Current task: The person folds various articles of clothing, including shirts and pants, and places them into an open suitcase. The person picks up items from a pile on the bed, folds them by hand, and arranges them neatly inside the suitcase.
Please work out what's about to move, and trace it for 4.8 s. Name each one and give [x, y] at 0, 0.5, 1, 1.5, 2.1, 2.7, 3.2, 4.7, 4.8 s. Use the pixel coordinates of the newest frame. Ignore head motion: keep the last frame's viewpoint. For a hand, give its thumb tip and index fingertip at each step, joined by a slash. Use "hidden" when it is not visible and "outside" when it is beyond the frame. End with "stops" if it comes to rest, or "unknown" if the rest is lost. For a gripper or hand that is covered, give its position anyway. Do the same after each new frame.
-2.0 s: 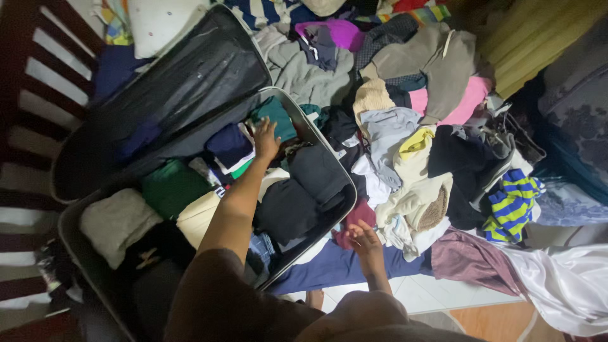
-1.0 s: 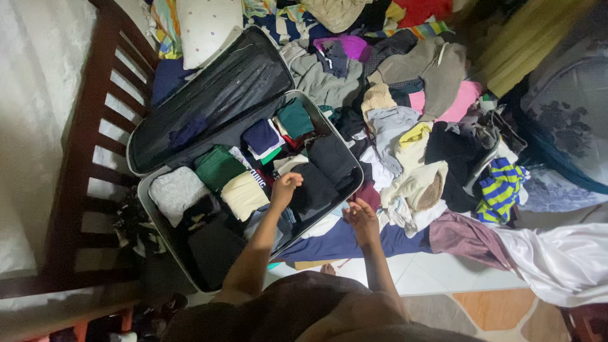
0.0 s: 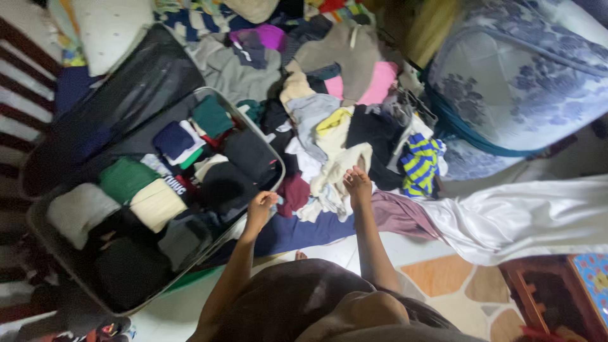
gray shorts with white stripes: [399, 125] [399, 125] [404, 117] [409, 116] [397, 98] [332, 140] [254, 188] [243, 224] [252, 218]
left hand: [273, 193]/[277, 191] [290, 185]/[294, 184] [281, 179]/[286, 179] [279, 175]/[284, 174] [278, 172]/[284, 173] [282, 176]/[302, 187] [222, 176]/[226, 168] [233, 215]/[209, 182] [237, 201]/[207, 180]
right hand: [353, 171]/[354, 164] [397, 143]/[402, 137] [396, 135]/[407, 126] [413, 129]/[412, 130] [415, 76]/[418, 73] [388, 82]/[388, 76] [290, 178]/[281, 163] [264, 205]/[261, 191] [269, 201]/[266, 188]

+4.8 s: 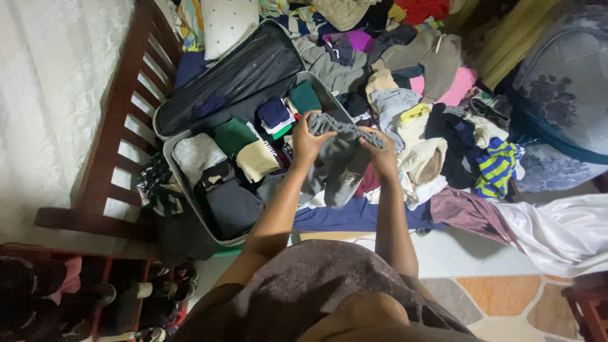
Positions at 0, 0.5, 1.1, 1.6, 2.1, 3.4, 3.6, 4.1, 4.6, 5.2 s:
gray shorts with white stripes: [344, 154] [368, 136] [385, 133] [382, 148] [390, 144] [370, 146] [369, 148] [365, 154] [375, 165] [367, 166]
left hand: [337, 132]/[317, 111] [365, 138]/[359, 139] [384, 143]/[383, 126] [391, 124]/[380, 115] [385, 173]/[374, 136] [358, 151]/[356, 137] [368, 154]/[359, 135] [377, 160]/[370, 131] [371, 136]/[362, 144] [371, 122]/[367, 125]
right hand: [361, 140]/[360, 130] [373, 133]/[384, 113] [386, 134]/[387, 121] [391, 150]/[393, 130] [398, 142]/[394, 137] [372, 157]/[395, 147] [374, 150]/[389, 131] [369, 161]/[378, 144] [391, 161]/[393, 152] [387, 163]/[385, 157]

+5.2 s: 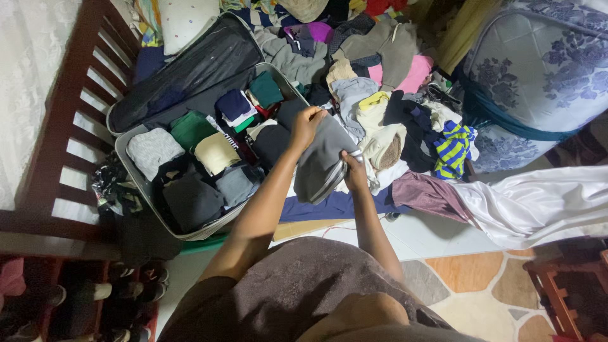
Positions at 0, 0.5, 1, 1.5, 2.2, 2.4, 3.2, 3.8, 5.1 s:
gray shorts with white stripes: [325, 157] [335, 141] [325, 133] [319, 131] [326, 136] [323, 139] [326, 138] [329, 135] [313, 145]
left hand: [326, 113]/[323, 117] [336, 171]/[320, 139] [322, 152]/[310, 138] [305, 150]/[310, 145] [314, 161]/[310, 142] [316, 156]/[318, 149] [337, 165]/[322, 132] [341, 160]/[341, 130] [305, 147]/[310, 142]
right hand: [344, 154]/[343, 148] [355, 144]/[351, 141] [349, 139]/[336, 131] [342, 139]/[333, 135] [343, 143]/[337, 141] [336, 145]/[329, 142] [341, 145]/[344, 130] [336, 149]/[340, 135] [335, 144]/[321, 144]

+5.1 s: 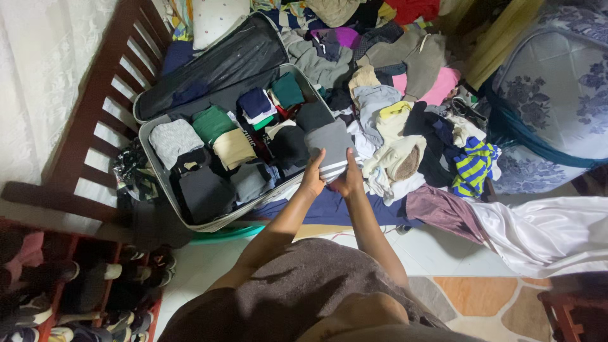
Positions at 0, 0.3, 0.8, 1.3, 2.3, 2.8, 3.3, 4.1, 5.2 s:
gray shorts with white stripes: [329, 149] [327, 146] [336, 153] [337, 160] [344, 167] [342, 162] [340, 156] [294, 110] [280, 94]
left hand: [321, 151]/[326, 147] [314, 150]/[323, 146] [320, 151]/[330, 149] [336, 153]/[328, 147] [339, 152]/[338, 153] [333, 156]/[338, 157] [338, 166]/[336, 158] [292, 111]/[291, 109] [279, 96]/[260, 95]
right hand: [351, 151]/[337, 149] [339, 156]/[360, 145] [347, 156]/[345, 147] [344, 164]/[343, 157] [355, 160]/[350, 156] [349, 170]/[351, 161] [347, 167]/[355, 152] [321, 152]/[325, 144] [335, 174]/[334, 173]

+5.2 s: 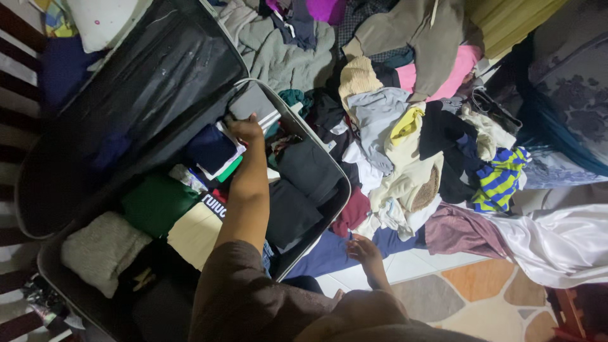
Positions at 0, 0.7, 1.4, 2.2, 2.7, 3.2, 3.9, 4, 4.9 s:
gray shorts with white stripes: [254, 106] [260, 112] stops
black shorts: [325, 112] [325, 112] [325, 112] [325, 112] [333, 110] [365, 108] [479, 139] [483, 149] [444, 305]
left hand: [253, 111]/[224, 114] [273, 124]/[265, 104] [284, 121]/[282, 108] [337, 128]/[338, 115] [335, 120]/[336, 117] [362, 86]/[361, 81] [471, 48]/[472, 29] [471, 66]/[473, 48] [415, 274]/[428, 257]
right hand: [356, 244]/[353, 236] [354, 233]/[346, 232] [352, 236]/[348, 231] [360, 238]/[356, 234] [363, 238]/[360, 233] [363, 228]/[359, 223] [388, 233]/[382, 223] [384, 233]/[379, 221] [462, 226]/[448, 203]

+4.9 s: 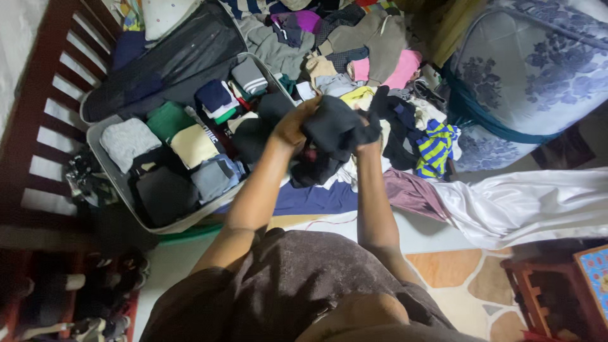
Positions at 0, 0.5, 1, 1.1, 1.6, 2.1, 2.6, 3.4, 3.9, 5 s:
black shorts: [333, 133] [318, 180] [321, 157] [320, 162] [289, 151] [283, 164] [295, 168] [310, 168] [309, 173] [316, 173]
left hand: [311, 108]/[322, 104] [331, 150]/[341, 146] [308, 150]/[328, 130] [312, 155]/[327, 135] [278, 124]/[284, 118] [265, 127]/[273, 124] [267, 144]/[267, 132] [287, 157]/[296, 124] [284, 137]/[289, 141] [293, 161]/[299, 145]
right hand: [360, 111]/[356, 106] [304, 188]/[300, 184] [356, 142]/[345, 136] [345, 138]/[343, 131] [296, 147]/[299, 135] [317, 136]/[305, 129] [336, 146]/[336, 134] [356, 155]/[356, 129] [357, 147]/[356, 134] [367, 136]/[363, 135]

